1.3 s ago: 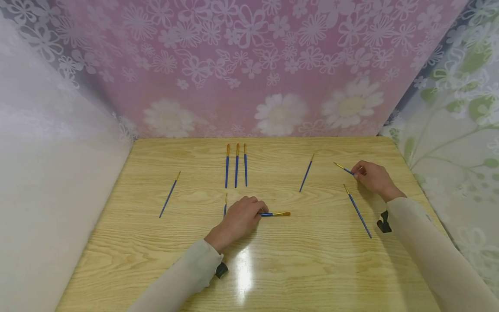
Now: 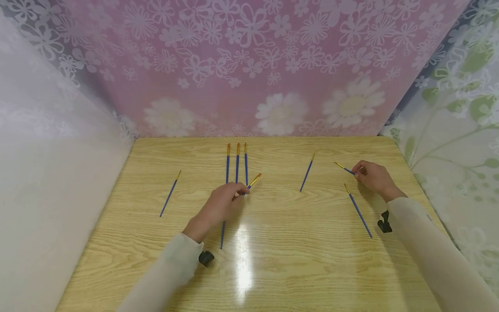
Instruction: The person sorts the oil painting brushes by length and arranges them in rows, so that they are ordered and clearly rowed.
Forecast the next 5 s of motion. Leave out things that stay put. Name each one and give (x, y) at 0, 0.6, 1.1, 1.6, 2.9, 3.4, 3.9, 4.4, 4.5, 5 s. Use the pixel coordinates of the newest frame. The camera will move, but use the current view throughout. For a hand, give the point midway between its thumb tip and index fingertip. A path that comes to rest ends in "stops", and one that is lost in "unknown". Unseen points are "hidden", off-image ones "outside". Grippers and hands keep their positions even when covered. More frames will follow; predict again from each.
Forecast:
wide-tipped blue paintbrush: (242, 192) (226, 175) (219, 165) stops
left hand: (251, 195) (235, 173) (227, 164) (226, 163) (184, 180) (182, 187) stops

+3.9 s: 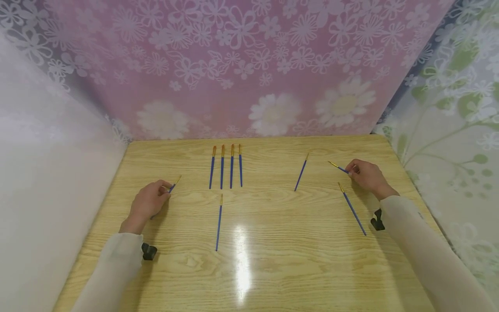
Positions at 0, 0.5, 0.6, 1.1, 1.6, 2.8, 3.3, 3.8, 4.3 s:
thin blue paintbrush: (166, 196) (167, 193) (166, 193) (168, 193) (169, 192) (205, 217) stops
left hand: (177, 190) (177, 191) (177, 192) (178, 192) (180, 189) (216, 211) stops

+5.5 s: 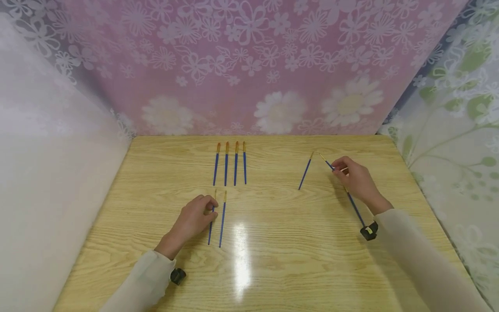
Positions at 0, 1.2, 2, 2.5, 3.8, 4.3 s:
thin blue paintbrush: (337, 172) (276, 208) (242, 222) (232, 220) stops
right hand: (336, 168) (277, 199) (243, 215) (233, 214) (238, 213) (260, 202)

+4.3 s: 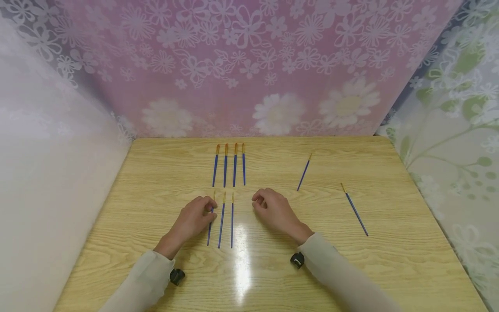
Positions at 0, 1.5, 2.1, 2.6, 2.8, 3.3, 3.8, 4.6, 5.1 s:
thin blue paintbrush: (304, 172) (304, 172) (303, 172) (304, 171) (304, 172) (303, 172) (301, 174) (293, 184) (281, 194)
right hand: (259, 202) (307, 166) (305, 169) (307, 168) (307, 169) (304, 170) (303, 170) (292, 178) (281, 186)

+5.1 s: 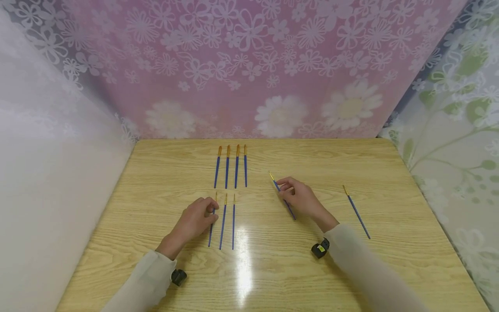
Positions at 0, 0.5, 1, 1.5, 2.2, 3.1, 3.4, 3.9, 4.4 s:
thin blue paintbrush: (282, 196) (267, 211) (251, 221) (242, 222) stops
right hand: (283, 188) (267, 202) (251, 213) (243, 216) (243, 216) (253, 211) (267, 206) (292, 199) (319, 199)

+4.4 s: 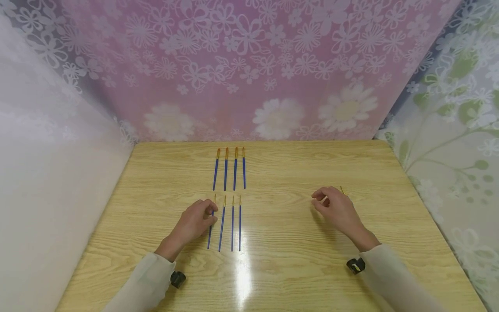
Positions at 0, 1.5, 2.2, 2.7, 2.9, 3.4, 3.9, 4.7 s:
thin blue paintbrush: hidden (355, 213) (352, 210) (347, 207) (339, 206) (321, 207) (302, 211) (272, 217)
right hand: (317, 200) (356, 208) (355, 208) (348, 204) (339, 203) (321, 202) (303, 206) (272, 212)

